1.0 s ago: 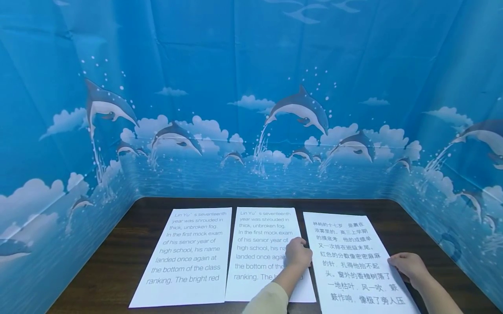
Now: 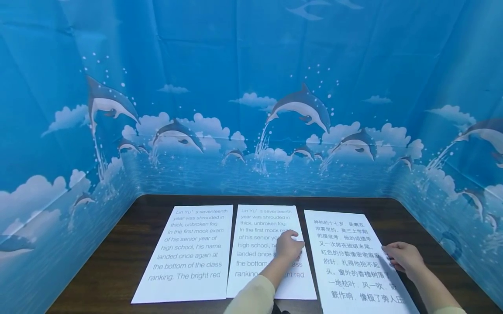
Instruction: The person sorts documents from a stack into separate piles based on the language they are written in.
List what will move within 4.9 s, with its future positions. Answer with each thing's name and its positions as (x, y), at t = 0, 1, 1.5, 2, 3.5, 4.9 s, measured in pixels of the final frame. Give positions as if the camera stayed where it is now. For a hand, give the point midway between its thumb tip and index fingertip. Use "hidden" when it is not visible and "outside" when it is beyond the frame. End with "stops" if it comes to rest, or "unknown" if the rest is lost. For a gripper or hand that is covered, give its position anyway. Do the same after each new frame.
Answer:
left hand: (295, 238) (265, 231) (254, 229) (244, 226) (228, 233) (231, 234)
right hand: (381, 250) (340, 239) (328, 236) (316, 235) (300, 239) (299, 241)

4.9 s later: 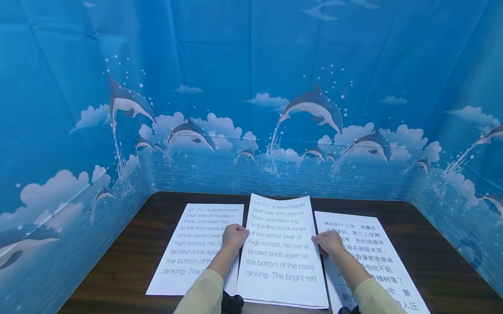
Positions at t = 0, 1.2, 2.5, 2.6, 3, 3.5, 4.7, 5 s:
white sheet with English text: (281, 249) (275, 250) (268, 245) (265, 245) (253, 242) (240, 242) (216, 246) (212, 247)
left hand: (242, 232) (238, 233) (229, 231) (227, 232) (215, 230) (202, 230) (177, 234) (173, 233)
right hand: (308, 242) (308, 241) (297, 240) (294, 239) (282, 236) (270, 235) (246, 237) (243, 238)

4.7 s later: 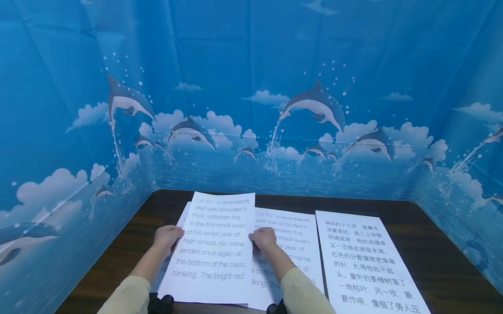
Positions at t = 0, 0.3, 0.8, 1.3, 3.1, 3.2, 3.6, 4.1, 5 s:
white sheet with English text: (215, 245) (211, 245) (208, 247) stops
left hand: (177, 232) (172, 232) (169, 233) (167, 234) (170, 228) (173, 227) (187, 222) (204, 221) (232, 225)
right hand: (245, 236) (241, 237) (237, 237) (234, 239) (245, 231) (248, 230) (258, 226) (275, 223) (309, 229)

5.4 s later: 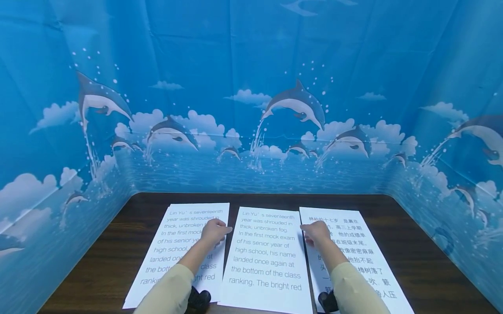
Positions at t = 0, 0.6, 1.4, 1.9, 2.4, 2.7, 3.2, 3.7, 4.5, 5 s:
white sheet with English text: (267, 255) (267, 255) (267, 257) (266, 257) (266, 255) (266, 252) (259, 248) (248, 248) (234, 250) (222, 253)
left hand: (222, 228) (227, 231) (229, 236) (228, 236) (226, 236) (224, 234) (217, 231) (207, 232) (190, 236) (179, 239)
right hand: (300, 229) (300, 231) (297, 233) (295, 236) (296, 236) (294, 234) (287, 231) (277, 230) (262, 231) (252, 232)

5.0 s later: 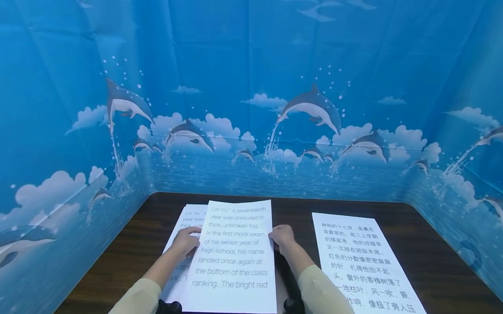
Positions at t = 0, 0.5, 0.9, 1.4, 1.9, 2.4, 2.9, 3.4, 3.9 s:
white sheet with English text: (235, 254) (229, 255) (223, 256) (216, 257) (211, 258) (205, 258) (201, 254) (200, 254) hidden
left hand: (193, 238) (188, 240) (181, 240) (174, 241) (170, 242) (164, 242) (158, 241) (158, 239) unknown
right hand: (265, 234) (259, 235) (253, 237) (248, 238) (242, 239) (235, 239) (232, 241) (232, 242) unknown

